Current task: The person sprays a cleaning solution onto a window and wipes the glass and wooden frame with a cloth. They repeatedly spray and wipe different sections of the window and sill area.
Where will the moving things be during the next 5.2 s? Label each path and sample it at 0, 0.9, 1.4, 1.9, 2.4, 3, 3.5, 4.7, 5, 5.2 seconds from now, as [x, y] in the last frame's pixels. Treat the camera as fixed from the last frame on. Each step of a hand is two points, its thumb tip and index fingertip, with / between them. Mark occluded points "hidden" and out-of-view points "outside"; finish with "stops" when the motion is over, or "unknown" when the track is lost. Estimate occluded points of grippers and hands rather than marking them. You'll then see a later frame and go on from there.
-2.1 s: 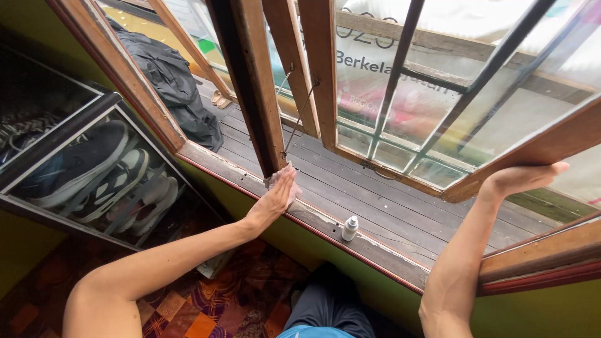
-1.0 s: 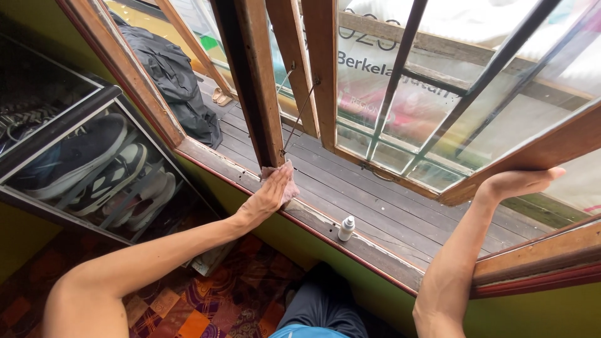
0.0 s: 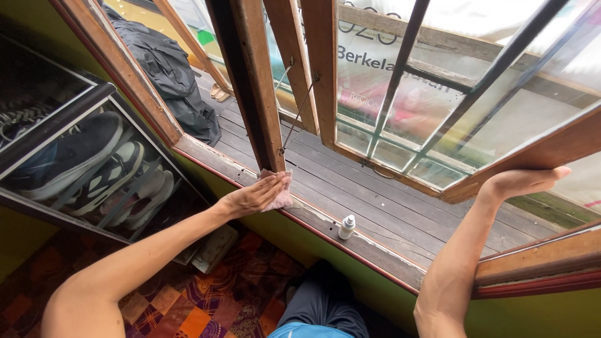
pink cleaning cloth: [277, 190] [288, 213] [299, 231] [301, 224] [303, 211] [325, 199] [322, 205] [320, 229] [324, 202] [325, 195]
left hand: [271, 190]/[289, 180] [286, 210]/[296, 199] [294, 223]/[300, 221] [303, 211]/[303, 211] [304, 195]/[304, 197] [319, 203]/[321, 193] [322, 196]/[319, 196] [321, 236]/[320, 222] [322, 198]/[322, 194] [320, 188]/[320, 188]
right hand: [559, 177]/[547, 155] [565, 179]/[539, 169] [565, 177]/[541, 171] [567, 179]/[549, 160] [567, 178]/[566, 158] [568, 176]/[548, 154] [571, 178]/[547, 163] [570, 182]/[556, 158] [570, 182]/[545, 168] [572, 181]/[553, 160]

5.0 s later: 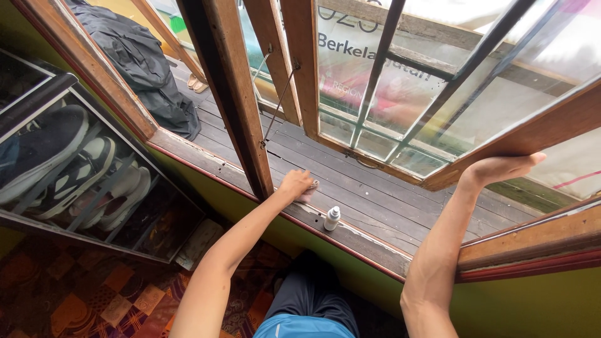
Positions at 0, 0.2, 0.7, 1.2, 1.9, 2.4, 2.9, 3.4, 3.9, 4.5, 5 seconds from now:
pink cleaning cloth: [307, 192] [307, 184] [289, 212] [300, 188] [290, 212] [307, 192] [312, 186] [303, 216] [317, 188] [305, 213] [312, 206]
left hand: [305, 188]/[304, 184] [302, 178]/[302, 178] [292, 198]/[293, 197] [298, 179]/[296, 181] [297, 198]/[293, 210] [308, 183]/[308, 181] [315, 186]/[309, 179] [303, 222]/[308, 210] [315, 184]/[314, 180] [303, 216]/[312, 208] [317, 209]/[311, 197]
right hand: [540, 161]/[517, 148] [542, 161]/[525, 141] [541, 160]/[518, 146] [542, 159]/[519, 145] [541, 160]/[518, 150] [544, 164]/[520, 155] [542, 163]/[519, 152] [542, 164]/[519, 157] [545, 165]/[523, 155] [542, 164]/[520, 160] [545, 166]/[521, 161]

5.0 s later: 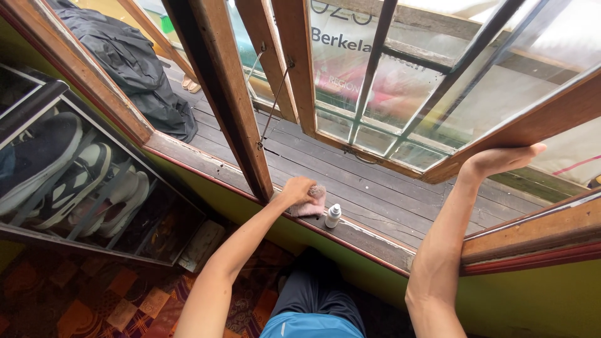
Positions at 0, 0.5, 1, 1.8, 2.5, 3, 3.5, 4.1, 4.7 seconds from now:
pink cleaning cloth: [311, 202] [306, 189] [301, 222] [311, 175] [329, 170] [338, 182] [362, 196] [358, 208] [357, 209]
small white spray bottle: [332, 216] [332, 216] [332, 216] [332, 216] [332, 216] [332, 216] [330, 214] [319, 208] [299, 202]
left hand: [316, 205]/[309, 193] [313, 187]/[306, 181] [309, 226]/[308, 214] [314, 170]/[304, 169] [332, 163]/[325, 163] [343, 181]/[336, 173] [334, 225]/[330, 194] [327, 217]/[321, 199] [306, 211]/[301, 186]
right hand: [540, 152]/[517, 148] [539, 151]/[515, 146] [538, 151]/[515, 146] [538, 150]/[520, 131] [404, 143]/[404, 143] [354, 183]/[352, 180] [372, 186]/[373, 190] [365, 203]/[363, 204] [365, 207]/[361, 207]

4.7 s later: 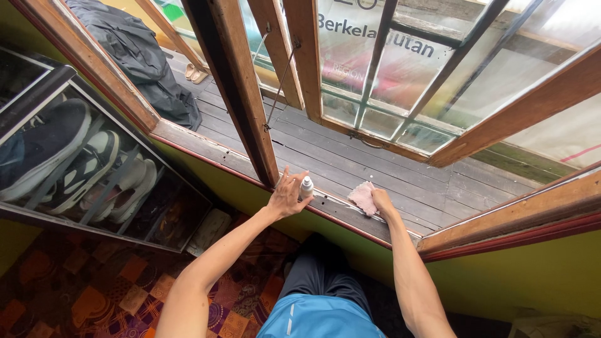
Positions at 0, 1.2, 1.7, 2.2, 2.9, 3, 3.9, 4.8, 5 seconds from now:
pink cleaning cloth: [363, 197] [341, 206] [347, 203] [352, 190] [337, 204] [347, 194] [364, 196] [370, 204] [369, 207]
left hand: [314, 198]/[308, 172] [271, 103]/[226, 99] [307, 151]/[311, 138] [305, 150]/[310, 132] [295, 151]/[302, 137] [295, 152]/[303, 137] [295, 149]/[299, 138] [305, 149]/[306, 130] [304, 148]/[306, 129]
right hand: [371, 195]/[367, 194] [333, 202]/[341, 193] [338, 202]/[340, 193] [349, 189]/[356, 181] [334, 198]/[342, 191] [346, 191]/[353, 185] [364, 185]/[373, 187] [367, 192]/[378, 196] [367, 188]/[376, 199]

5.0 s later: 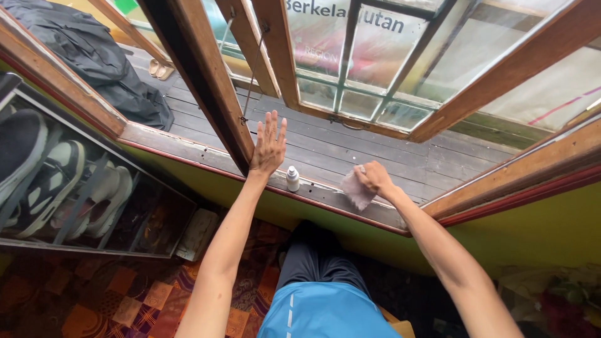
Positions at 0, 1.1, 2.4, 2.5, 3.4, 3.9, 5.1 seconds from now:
pink cleaning cloth: [358, 188] [372, 224] [397, 192] [407, 181] [400, 191] [401, 223] [353, 168]
right hand: [353, 169]/[363, 179] [358, 214]/[368, 209] [398, 177]/[398, 179] [396, 173]/[400, 172] [397, 179]/[401, 175] [406, 210]/[408, 205] [360, 164]/[361, 172]

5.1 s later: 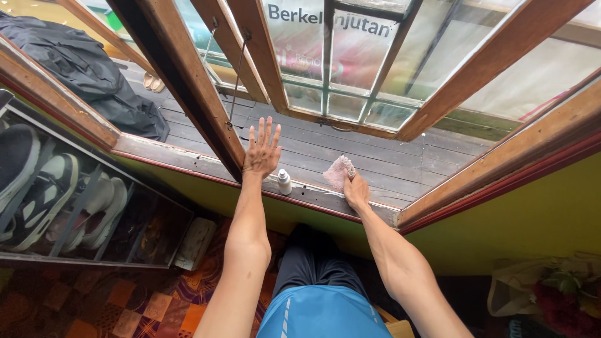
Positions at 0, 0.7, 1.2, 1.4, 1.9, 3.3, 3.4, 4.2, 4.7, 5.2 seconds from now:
pink cleaning cloth: [339, 173] [338, 171] [340, 171] [340, 170] [346, 159] [279, 174] [281, 174] [221, 208] [194, 194] [180, 227]
small white spray bottle: [285, 182] [285, 182] [285, 182] [285, 182] [285, 182] [285, 182] [285, 182] [291, 184] [286, 185] [280, 194]
left hand: [279, 145]/[279, 124] [272, 131]/[271, 117] [266, 131]/[260, 121] [270, 130]/[266, 121] [279, 146]/[278, 138] [264, 178]/[264, 175] [265, 177]/[264, 174] [231, 212]/[206, 198] [197, 194]/[190, 187] [188, 233]/[176, 220]
right hand: [345, 169]/[347, 177] [344, 169]/[346, 178] [346, 168]/[347, 177] [346, 169]/[349, 178] [353, 157]/[365, 151] [295, 184]/[297, 163] [296, 185]/[297, 165] [271, 191]/[285, 166] [261, 187]/[268, 182] [264, 201]/[262, 196]

